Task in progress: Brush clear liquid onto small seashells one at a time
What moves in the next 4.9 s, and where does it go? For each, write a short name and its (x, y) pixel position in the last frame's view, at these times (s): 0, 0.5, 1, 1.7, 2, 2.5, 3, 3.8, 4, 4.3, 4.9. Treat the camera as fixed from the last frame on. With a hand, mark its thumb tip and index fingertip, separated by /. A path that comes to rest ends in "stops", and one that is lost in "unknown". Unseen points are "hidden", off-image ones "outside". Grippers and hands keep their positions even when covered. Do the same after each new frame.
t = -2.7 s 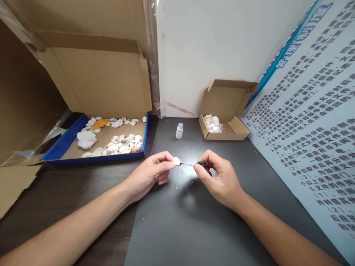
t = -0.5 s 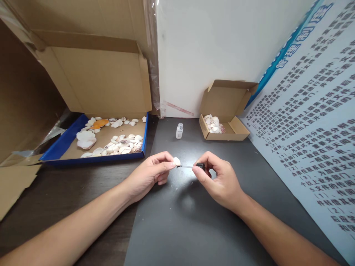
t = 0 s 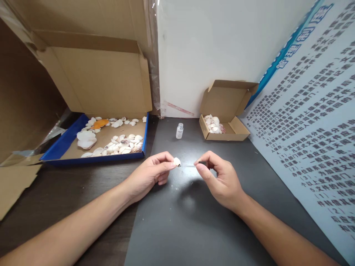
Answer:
right hand: (196, 165)/(199, 172) (197, 164)/(199, 170) (196, 163)/(201, 169) (195, 166)/(200, 170) (194, 166)/(199, 169) (197, 163)/(195, 163) (195, 166)/(196, 164) (196, 165)/(196, 164) (195, 167)/(195, 165) (194, 167)/(195, 166) (196, 167)/(197, 167)

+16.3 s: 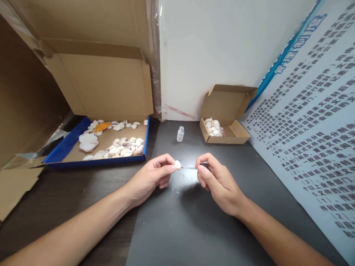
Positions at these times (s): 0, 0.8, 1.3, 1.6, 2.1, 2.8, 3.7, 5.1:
left hand: (180, 166)/(173, 170) (177, 163)/(172, 167) (177, 162)/(171, 166) (177, 163)/(172, 167) (178, 167)/(174, 169) (178, 169)/(174, 171) (174, 173)/(171, 173) (177, 167)/(174, 169)
right hand: (198, 166)/(197, 172) (197, 170)/(197, 171) (196, 173)/(197, 174) (197, 172)/(198, 173) (197, 172)/(198, 173) (197, 171)/(197, 172) (198, 171)/(198, 173) (195, 172)/(197, 175)

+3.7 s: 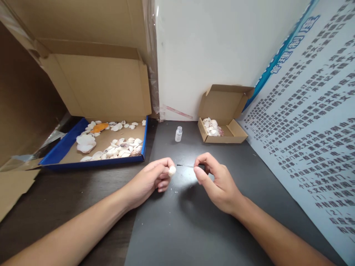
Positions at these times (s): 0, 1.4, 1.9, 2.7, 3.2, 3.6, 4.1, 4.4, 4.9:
left hand: (172, 174)/(169, 173) (175, 167)/(172, 170) (175, 166)/(167, 172) (176, 165)/(170, 171) (177, 166)/(172, 171) (176, 169)/(172, 172) stops

